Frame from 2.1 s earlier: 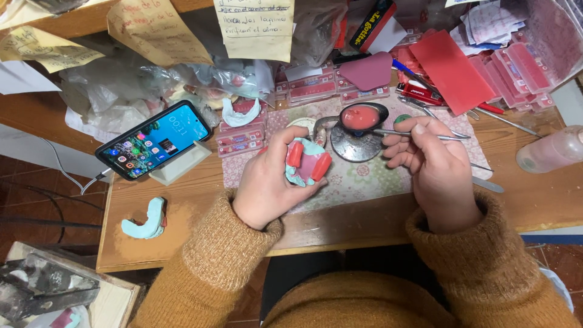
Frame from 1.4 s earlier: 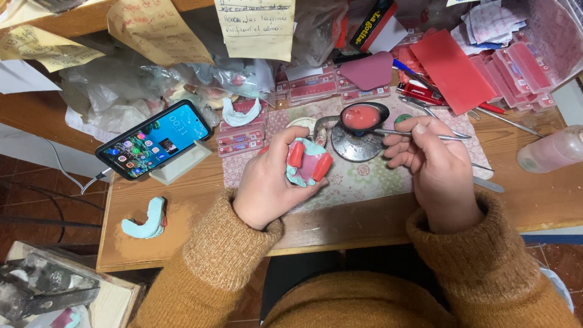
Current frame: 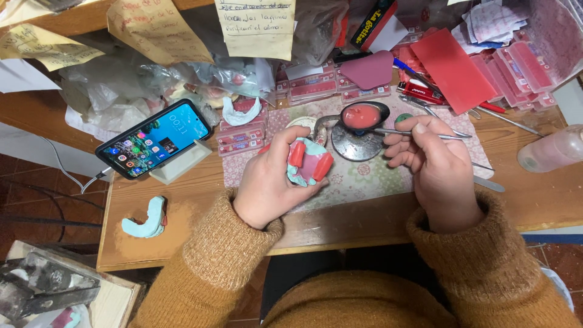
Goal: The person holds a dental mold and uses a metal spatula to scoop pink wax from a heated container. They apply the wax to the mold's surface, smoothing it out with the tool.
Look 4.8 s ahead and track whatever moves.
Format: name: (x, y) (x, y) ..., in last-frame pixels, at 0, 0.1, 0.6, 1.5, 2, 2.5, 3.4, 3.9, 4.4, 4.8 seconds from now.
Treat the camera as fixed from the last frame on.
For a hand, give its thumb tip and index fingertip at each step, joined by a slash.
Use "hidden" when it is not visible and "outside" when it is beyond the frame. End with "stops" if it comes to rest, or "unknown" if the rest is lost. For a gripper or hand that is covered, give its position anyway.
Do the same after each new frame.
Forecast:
metal wax spatula: (419, 135) (419, 135) (419, 135) (419, 134) (419, 134) (420, 134) (383, 176) (380, 179) (383, 175) (391, 169)
right hand: (421, 127)/(402, 126) (421, 127)/(402, 126) (420, 126)/(401, 126) (421, 126)/(402, 126) (421, 126)/(402, 126) (420, 127)/(403, 127) (384, 176)/(367, 171) (381, 178)/(364, 174) (383, 176)/(365, 171) (393, 179)/(373, 166)

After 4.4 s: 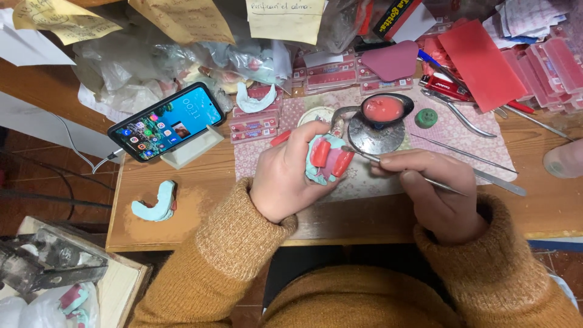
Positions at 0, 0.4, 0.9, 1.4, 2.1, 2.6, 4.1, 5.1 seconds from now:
light blue dental mold with red wax rims: (330, 159) (327, 156) (331, 151) (319, 145) (323, 150) (326, 151) stops
metal wax spatula: (405, 171) (416, 166) (392, 177) (447, 140) (439, 133) stops
left hand: (342, 172)/(323, 125) (343, 175)/(320, 121) (328, 165)/(328, 120) (308, 144)/(319, 119) (323, 155)/(329, 125) (326, 157)/(331, 127) (328, 160)/(330, 130) (329, 162)/(330, 130)
right hand: (405, 173)/(386, 166) (418, 176)/(396, 161) (383, 189)/(372, 176) (440, 135)/(426, 132) (436, 130)/(426, 123) stops

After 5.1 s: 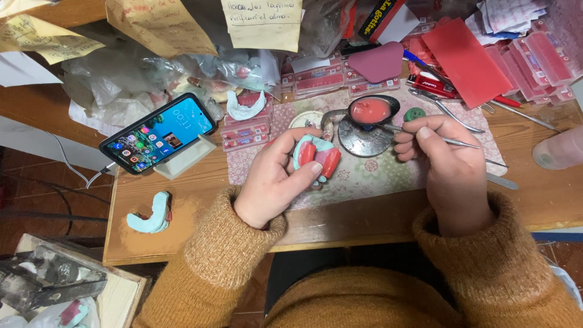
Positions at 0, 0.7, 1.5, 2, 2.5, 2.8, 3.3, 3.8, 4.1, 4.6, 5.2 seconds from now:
metal wax spatula: (426, 136) (394, 168) (389, 171) (390, 173) (389, 171) (390, 172) (389, 175) (389, 173) (399, 167) (391, 171) (388, 183)
left hand: (318, 167)/(318, 135) (322, 172)/(319, 141) (323, 173)/(320, 142) (323, 173)/(320, 141) (322, 173)/(321, 142) (323, 173)/(320, 142) (323, 174)/(320, 143) (323, 174)/(322, 143) (324, 177)/(327, 146) (322, 175)/(325, 144) (322, 173)/(322, 142)
right hand: (424, 131)/(409, 127) (394, 171)/(378, 164) (388, 173)/(373, 166) (388, 178)/(371, 171) (388, 174)/(371, 167) (387, 174)/(372, 168) (386, 175)/(371, 168) (390, 176)/(374, 169) (399, 170)/(386, 165) (401, 173)/(385, 167) (389, 189)/(374, 178)

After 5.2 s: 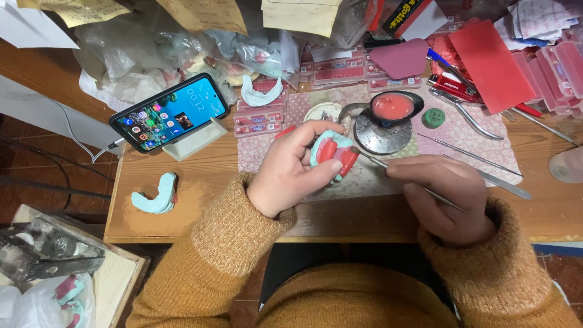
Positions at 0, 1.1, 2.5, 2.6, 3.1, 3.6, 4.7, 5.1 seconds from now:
metal wax spatula: (407, 179) (409, 172) (448, 132) stops
left hand: (340, 165)/(342, 133) (338, 164)/(340, 133) (325, 146)/(331, 115) (326, 146)/(331, 116) (327, 147)/(332, 116) (329, 148)/(333, 118) stops
right hand: (408, 186)/(393, 174) (408, 175)/(393, 166) (444, 126)/(428, 119) (443, 126)/(427, 119) (445, 125)/(428, 118) (447, 126)/(430, 119) (446, 129)/(430, 123) (445, 130)/(430, 124)

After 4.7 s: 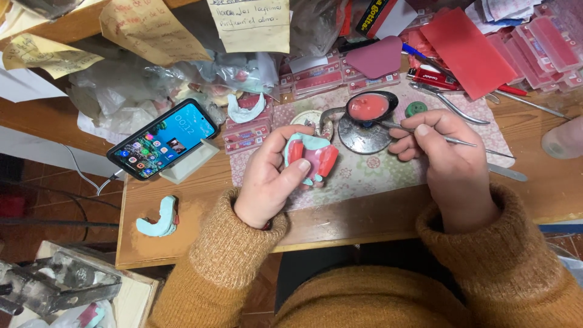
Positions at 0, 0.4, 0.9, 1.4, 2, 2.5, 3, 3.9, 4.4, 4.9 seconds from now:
metal wax spatula: (424, 133) (425, 134) (424, 134) (424, 134) (422, 167) (386, 182) (384, 188) (389, 176) (381, 185) (380, 195)
left hand: (308, 164)/(310, 132) (308, 164)/(310, 133) (309, 165)/(311, 134) (309, 165)/(311, 135) (313, 168)/(311, 136) (318, 173)/(315, 140) stops
right hand: (422, 128)/(407, 123) (421, 129)/(407, 125) (420, 129)/(406, 125) (421, 128)/(407, 124) (419, 155)/(404, 154) (387, 187)/(370, 178) (386, 190)/(370, 184) (391, 180)/(374, 173) (382, 188)/(367, 179) (381, 196)/(364, 187)

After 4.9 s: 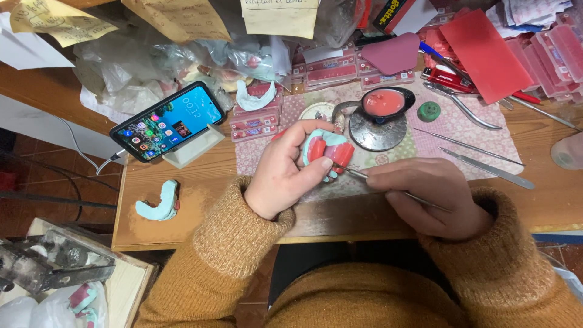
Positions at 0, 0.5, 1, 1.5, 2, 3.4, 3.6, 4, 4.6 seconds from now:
metal wax spatula: (393, 189) (397, 184) (392, 186) (390, 190) (390, 178) (404, 175) (398, 187) (388, 191) (388, 183)
right hand: (393, 190)/(378, 180) (398, 191)/(381, 181) (398, 191)/(382, 181) (387, 196)/(371, 184) (388, 185)/(376, 174) (404, 181)/(389, 171) (399, 191)/(383, 181) (391, 196)/(376, 182) (391, 189)/(376, 177)

